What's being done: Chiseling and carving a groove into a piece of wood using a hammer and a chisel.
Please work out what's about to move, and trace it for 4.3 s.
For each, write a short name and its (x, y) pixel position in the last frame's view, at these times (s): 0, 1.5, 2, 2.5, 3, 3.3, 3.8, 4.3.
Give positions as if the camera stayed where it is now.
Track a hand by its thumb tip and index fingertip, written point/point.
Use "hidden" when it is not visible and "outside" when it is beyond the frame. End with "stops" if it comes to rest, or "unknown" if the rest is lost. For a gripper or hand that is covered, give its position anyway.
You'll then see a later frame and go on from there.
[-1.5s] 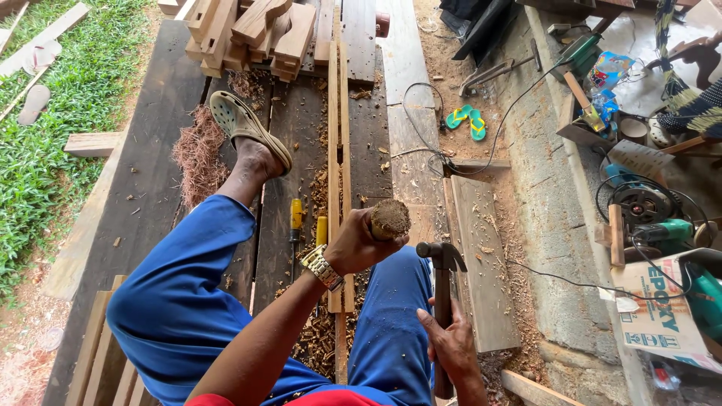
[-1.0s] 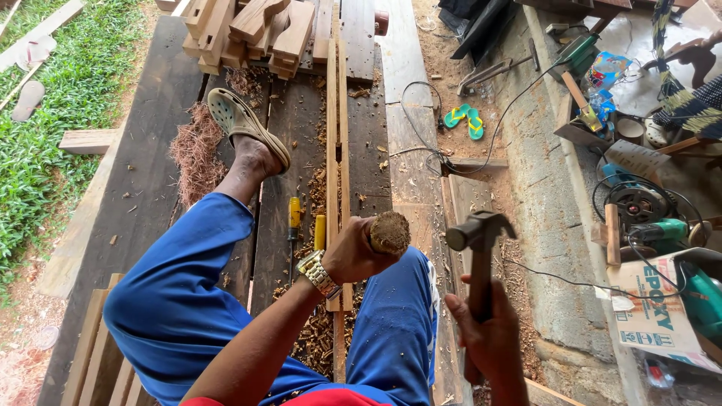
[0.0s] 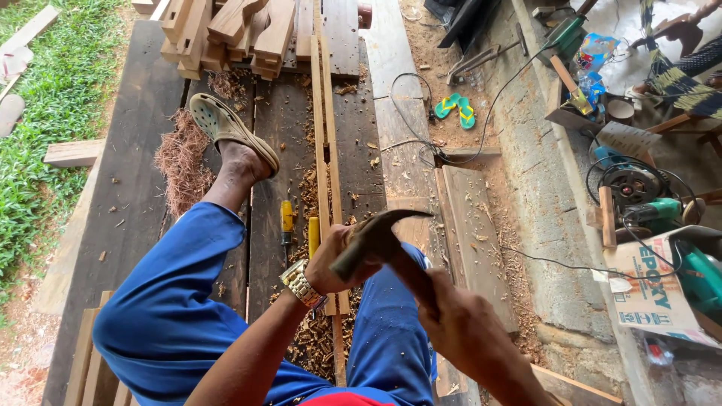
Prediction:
claw hammer with dark wooden handle: (408, 268) (416, 267) (412, 271) (425, 290) (406, 294) stops
chisel with round wooden handle: (361, 233) hidden (352, 239) (377, 287) (364, 262) (364, 255) (374, 260) (360, 220)
left hand: (383, 267)/(381, 252) (341, 235)/(361, 250) (371, 265)/(375, 244) (384, 298)/(377, 283) (383, 283)/(385, 262) (385, 274)/(382, 255) (391, 282)/(390, 262) (385, 237)/(381, 231)
right hand: (426, 298)/(441, 287) (419, 304)/(431, 278) (400, 304)/(413, 278) (406, 317)/(420, 307) (393, 318)/(406, 307) (393, 318)/(409, 300) stops

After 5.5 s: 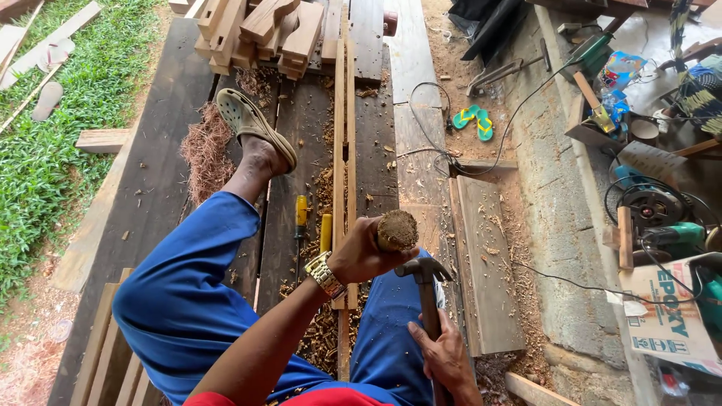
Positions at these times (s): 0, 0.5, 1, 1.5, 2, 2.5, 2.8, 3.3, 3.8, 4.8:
claw hammer with dark wooden handle: (429, 304) (451, 295) (459, 292) (463, 289) (495, 284) (438, 284) (470, 297) (444, 295) (423, 291) (429, 283)
chisel with round wooden handle: (394, 232) (392, 235) (392, 234) (393, 236) (397, 246) (388, 241) (380, 252) (369, 256) stops
left hand: (415, 255)/(407, 245) (412, 258)/(406, 246) (413, 258)/(407, 245) (413, 257)/(406, 245) (414, 270)/(414, 254) (403, 276)/(397, 267) (401, 277)/(402, 257) (362, 240)/(392, 269) (384, 285)/(375, 257) (386, 283)/(387, 262)
right hand: (410, 325)/(421, 319) (429, 312)/(440, 303) (436, 307)/(446, 297) (438, 306)/(449, 295) (462, 300)/(476, 285) (432, 314)/(449, 291) (444, 329)/(464, 302) (440, 338)/(458, 308) (430, 334)/(447, 311) (421, 341)/(432, 312)

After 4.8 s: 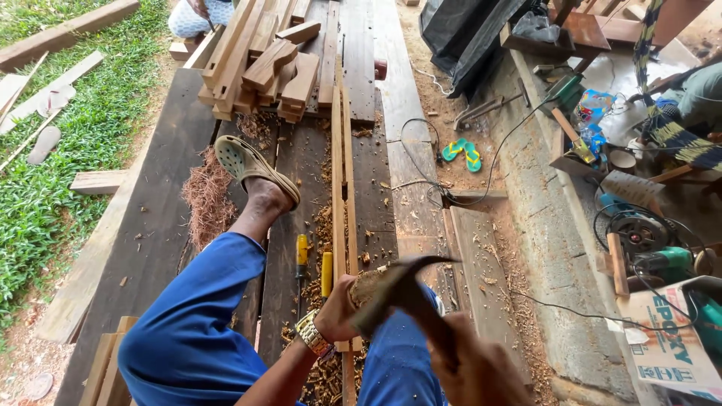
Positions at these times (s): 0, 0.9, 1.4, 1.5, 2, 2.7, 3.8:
claw hammer with dark wooden handle: (429, 318) (414, 342) (412, 341) (413, 341) (418, 340) stops
chisel with round wooden handle: (364, 290) (355, 304) (351, 310) (353, 310) (358, 310) stops
left hand: (387, 320)/(386, 298) (385, 323)/(373, 314) (382, 325)/(369, 317) (383, 325)/(372, 321) (389, 324)/(378, 323) (391, 324)/(379, 321) (390, 318)/(378, 316)
right hand: (425, 379)/(434, 348) (405, 365)/(420, 352) (402, 356)/(418, 356) (404, 355)/(418, 355) (409, 353)/(421, 352) stops

